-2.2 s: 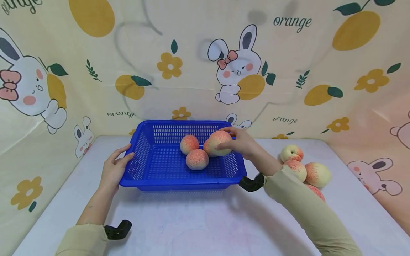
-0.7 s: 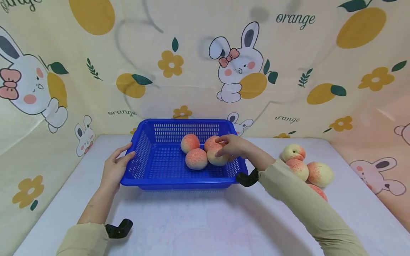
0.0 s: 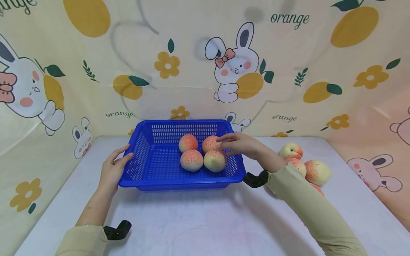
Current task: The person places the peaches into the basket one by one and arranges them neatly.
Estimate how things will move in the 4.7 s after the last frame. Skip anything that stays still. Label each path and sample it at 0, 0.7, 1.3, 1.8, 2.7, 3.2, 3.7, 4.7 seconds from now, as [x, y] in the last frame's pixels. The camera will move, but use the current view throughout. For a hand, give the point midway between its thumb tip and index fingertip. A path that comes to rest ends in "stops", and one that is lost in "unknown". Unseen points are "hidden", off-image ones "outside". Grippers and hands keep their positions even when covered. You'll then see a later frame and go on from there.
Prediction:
pale yellow peach with pink blush: [296, 167] [296, 167] [296, 167] [296, 167] [294, 170] [292, 169] [286, 163] [271, 149]
right hand: [221, 144] [241, 136] [266, 139] [281, 144] [291, 155] [291, 162] unknown

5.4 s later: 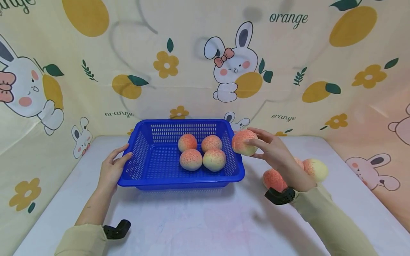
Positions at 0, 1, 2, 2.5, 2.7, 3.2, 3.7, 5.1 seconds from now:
pale yellow peach with pink blush: [245, 142] [224, 147] [212, 164] [210, 166] [205, 167] [201, 168] [195, 169] [194, 169]
right hand: [251, 133] [227, 140] [209, 158] [206, 161] [206, 162] [202, 163] [195, 162] [230, 143]

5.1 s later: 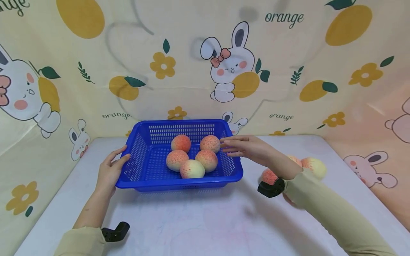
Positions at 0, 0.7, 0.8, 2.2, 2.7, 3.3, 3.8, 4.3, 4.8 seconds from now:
reddish pink peach: [270, 177] [270, 177] [270, 177] [266, 181] [263, 181] [262, 170] [258, 153] [239, 146] [221, 143]
right hand: [228, 143] [258, 148] [260, 150] [264, 173] [261, 175] [262, 163] [258, 146] [240, 139] [221, 136]

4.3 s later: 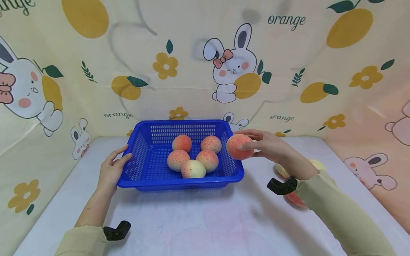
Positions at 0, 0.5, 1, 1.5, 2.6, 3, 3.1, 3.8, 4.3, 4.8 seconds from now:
reddish pink peach: [240, 146] [223, 143] [204, 140] [197, 138] [190, 151] [188, 154] stops
right hand: [241, 139] [223, 137] [204, 134] [197, 134] unknown

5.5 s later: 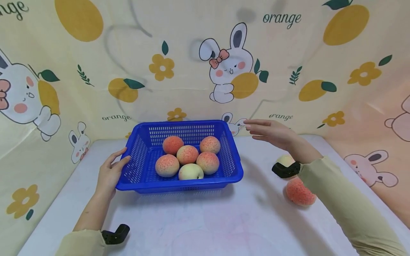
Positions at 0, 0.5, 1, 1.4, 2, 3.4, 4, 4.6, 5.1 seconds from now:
cream peach with pink speckles: [286, 163] [286, 163] [286, 163] [286, 163] [285, 165] [266, 162] [261, 153] [255, 146] [244, 141]
right hand: [249, 125] [267, 130] [280, 138] [285, 142] [284, 149] [267, 155] [263, 146] [258, 138] [248, 134]

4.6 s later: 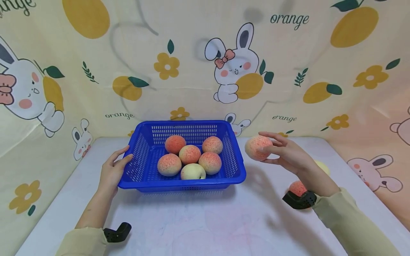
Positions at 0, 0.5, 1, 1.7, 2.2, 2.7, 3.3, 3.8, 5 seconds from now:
cream peach with pink speckles: [259, 148] [248, 142] [233, 138] [207, 140] [190, 144] [176, 148] [158, 154] [151, 158] [151, 174]
right hand: [262, 140] [252, 135] [238, 131] [210, 133] [191, 138] [176, 143] [157, 149] [149, 155] [158, 147]

